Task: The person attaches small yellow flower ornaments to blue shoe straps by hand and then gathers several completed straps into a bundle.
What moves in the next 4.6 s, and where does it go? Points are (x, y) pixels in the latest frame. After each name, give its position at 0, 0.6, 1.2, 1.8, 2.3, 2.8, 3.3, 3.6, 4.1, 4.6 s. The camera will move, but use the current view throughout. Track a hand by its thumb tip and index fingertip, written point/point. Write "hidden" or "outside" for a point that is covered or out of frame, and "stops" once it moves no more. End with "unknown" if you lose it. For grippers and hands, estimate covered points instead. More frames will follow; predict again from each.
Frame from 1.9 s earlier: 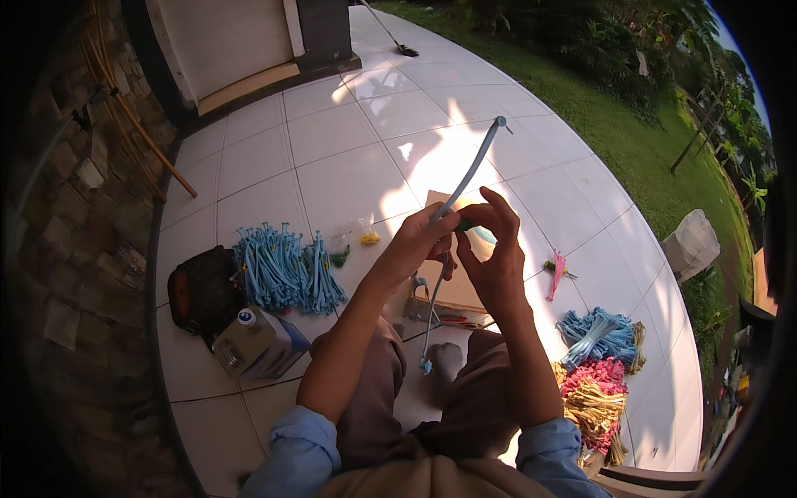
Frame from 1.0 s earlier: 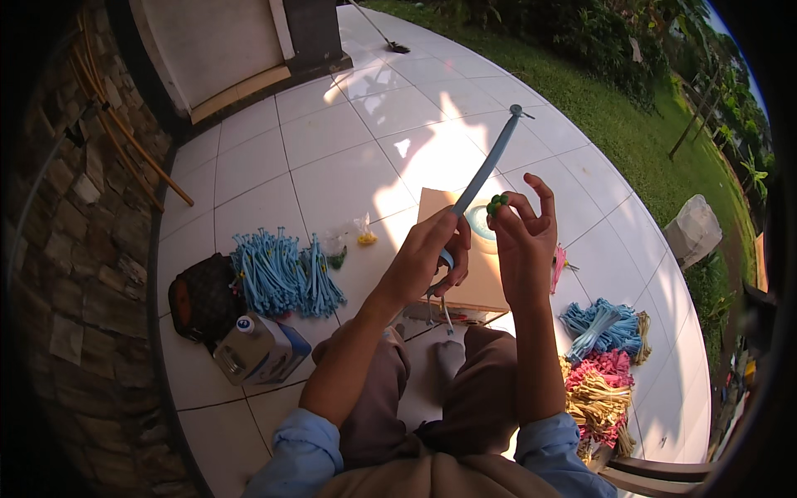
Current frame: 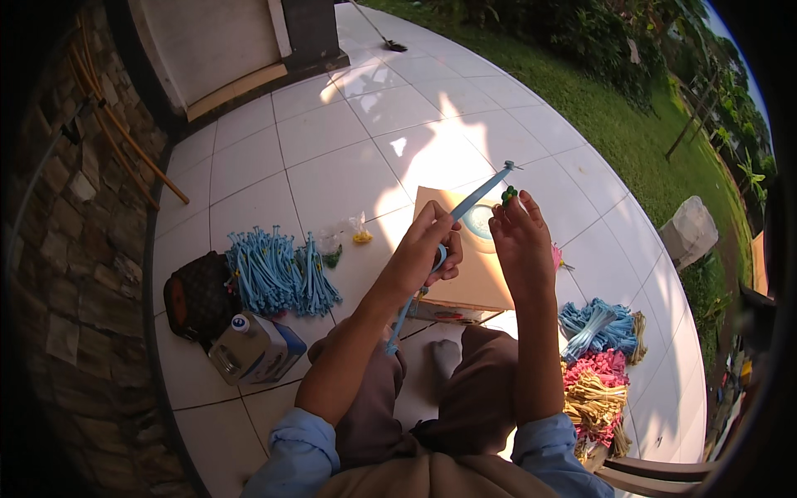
green flower ornament: (509, 195) (503, 198) (473, 205) (470, 207) (471, 206) (467, 207) (463, 212) (467, 217) (470, 215) (477, 210)
left hand: (449, 213)/(455, 229) (448, 216)/(447, 219) (453, 212)/(449, 216) (455, 215)/(455, 219) stops
right hand: (513, 206)/(516, 194) (509, 207)/(520, 192) (478, 211)/(496, 201) (475, 211)/(503, 204) (488, 200)/(509, 193) (472, 213)/(484, 195) (468, 218)/(482, 202) (470, 222)/(493, 205) (472, 216)/(505, 190) (488, 209)/(513, 186)

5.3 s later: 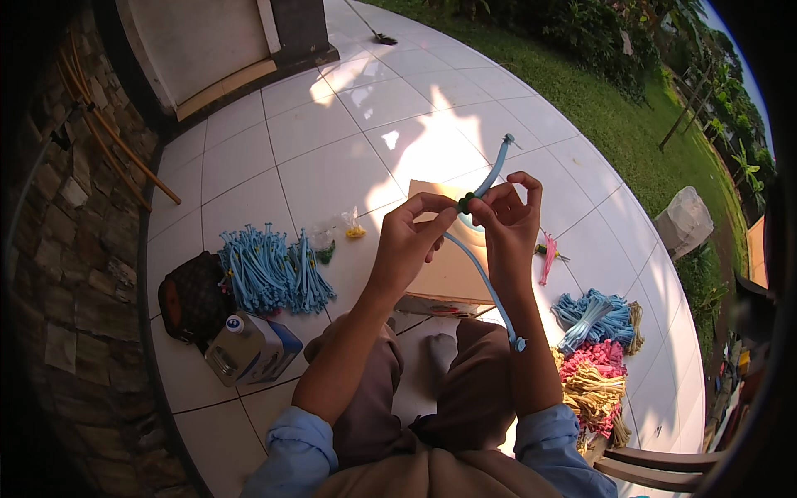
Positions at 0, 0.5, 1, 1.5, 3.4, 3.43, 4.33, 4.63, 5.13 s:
blue shoe strap: (452, 213) (447, 213) (456, 212) (429, 206) (311, 258) (309, 260) hidden hidden hidden
small bunch of decorated blue straps: (311, 276) (311, 276) (311, 276) (311, 276) (304, 258) (303, 259) (306, 272) stops
left hand: (455, 211)/(454, 207) (449, 212)/(449, 209) (457, 211)/(456, 214) (418, 209)/(421, 201) (317, 289)/(302, 273) (317, 289)/(302, 274) (402, 240)/(399, 223) (442, 283)/(437, 265) (483, 290)/(474, 273)
right hand: (471, 205)/(506, 180) (466, 200)/(502, 175) (472, 195)/(522, 159) (480, 182)/(497, 155) (317, 283)/(326, 272) (315, 284)/(324, 273) (411, 255)/(406, 237) (459, 290)/(462, 271) (485, 298)/(497, 267)

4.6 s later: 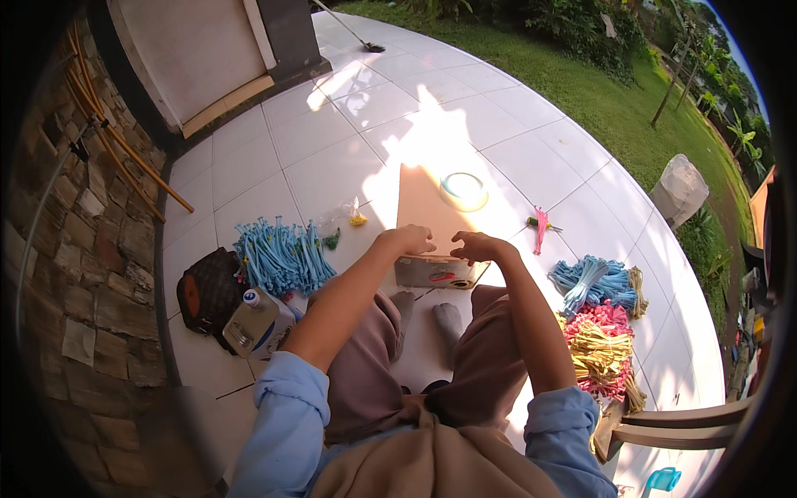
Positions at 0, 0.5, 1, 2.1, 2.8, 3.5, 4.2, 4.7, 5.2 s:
bundle of plain blue straps: (582, 285) (582, 285) (582, 285) (579, 291) (543, 270) (520, 268) (523, 265) (520, 273) (512, 269)
thin tie string: hidden hidden hidden (579, 290) (544, 275) (527, 264) (530, 265) (542, 276) (530, 273)
left hand: (437, 248)/(432, 234) (477, 253)/(468, 241) (426, 241)/(417, 205) (553, 308)/(549, 304) (542, 269)/(533, 269) (519, 251)/(523, 264) (526, 263)/(523, 266) (528, 269)/(524, 275) (520, 265)/(515, 270)
right hand: (453, 252)/(456, 238) (481, 264)/(490, 236) (473, 257)/(486, 216) (561, 310)/(580, 306) (536, 289)/(555, 280) (535, 272)/(535, 268) (530, 274)/(538, 268) (557, 283)/(560, 278) (541, 277)/(545, 266)

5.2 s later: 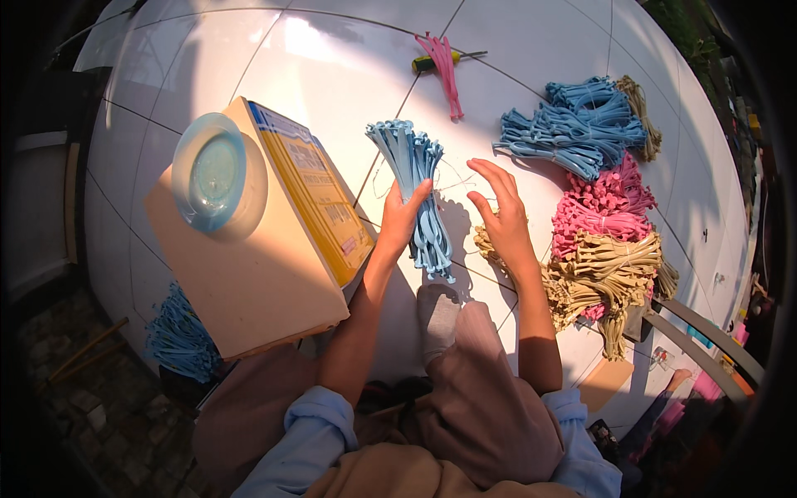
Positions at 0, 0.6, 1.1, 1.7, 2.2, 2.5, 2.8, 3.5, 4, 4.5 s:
bundle of plain blue straps: (416, 197) (418, 214) outside hidden hidden hidden hidden hidden outside (392, 439)
thin tie string: (453, 184) (467, 197) (610, 242) (325, 443) (251, 469) (265, 482) (260, 490) (327, 402) (544, 348) (568, 243)
left hand: (427, 178)/(425, 180) (429, 186)/(429, 190) (556, 128)/(513, 132) (157, 412)/(198, 269) (220, 490)/(232, 423) (235, 492)/(216, 354) (139, 448)/(265, 370) (190, 386)/(304, 305) (464, 289)/(432, 229) (495, 180)/(404, 104)
right hand: (475, 193)/(477, 167) (516, 221)/(513, 203) (725, 257)/(735, 187) unknown

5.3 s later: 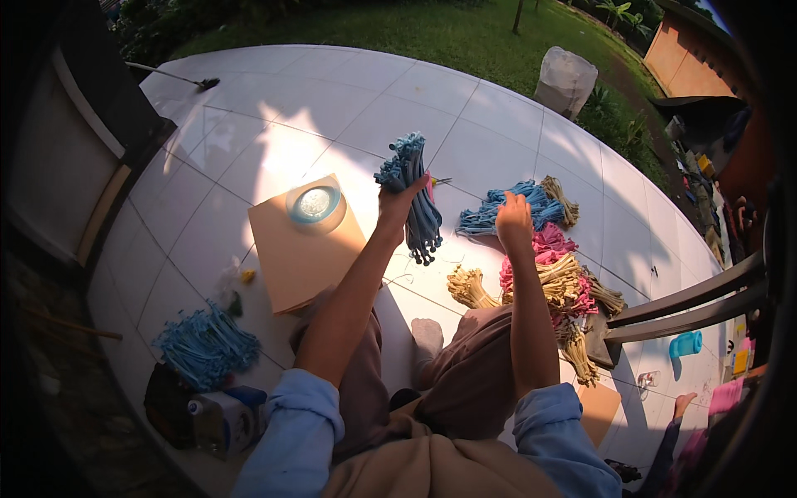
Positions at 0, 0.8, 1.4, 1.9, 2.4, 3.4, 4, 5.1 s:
bundle of plain blue straps: (412, 198) (418, 237) (409, 263) stops
blue shoe strap: hidden hidden (421, 224) (427, 198) (414, 178) (342, 143) (403, 155) (397, 173)
left hand: (423, 177)/(412, 176) (429, 222)/(420, 223) (420, 227)/(423, 213) (425, 198)/(420, 188) (407, 156)/(404, 160) (326, 128)/(347, 147) (410, 169)/(412, 164) (392, 169)/(392, 166)
right hand: (497, 205)/(508, 192) (426, 231)/(439, 207) (425, 225)/(429, 213) (423, 206)/(431, 187) (418, 222)/(435, 178) (390, 204)/(407, 210) (420, 181)/(423, 163) (404, 178)/(404, 171)

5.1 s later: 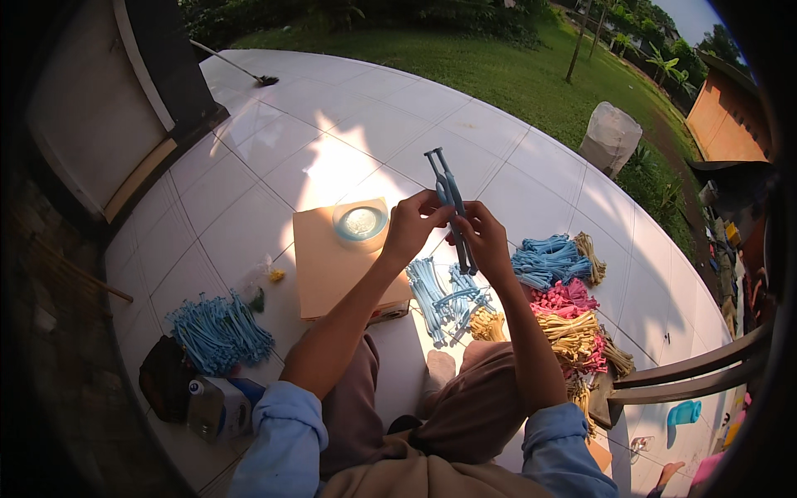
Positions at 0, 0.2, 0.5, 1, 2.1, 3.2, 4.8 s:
blue shoe strap: (451, 209) (397, 187) (349, 189) (301, 181) (313, 278) (340, 262) (421, 238)
left hand: (446, 205)/(446, 201) (364, 179)/(376, 181) (318, 205)/(336, 204) (278, 203)/(294, 210) (311, 299)/(305, 257) (331, 232)/(334, 235) (351, 263)/(330, 235)
right hand: (457, 215)/(457, 209) (432, 191)/(424, 198) (363, 186)/(356, 194) (324, 182)/(316, 193) (341, 282)/(339, 278) (421, 219)/(408, 210) (419, 238)/(415, 249)

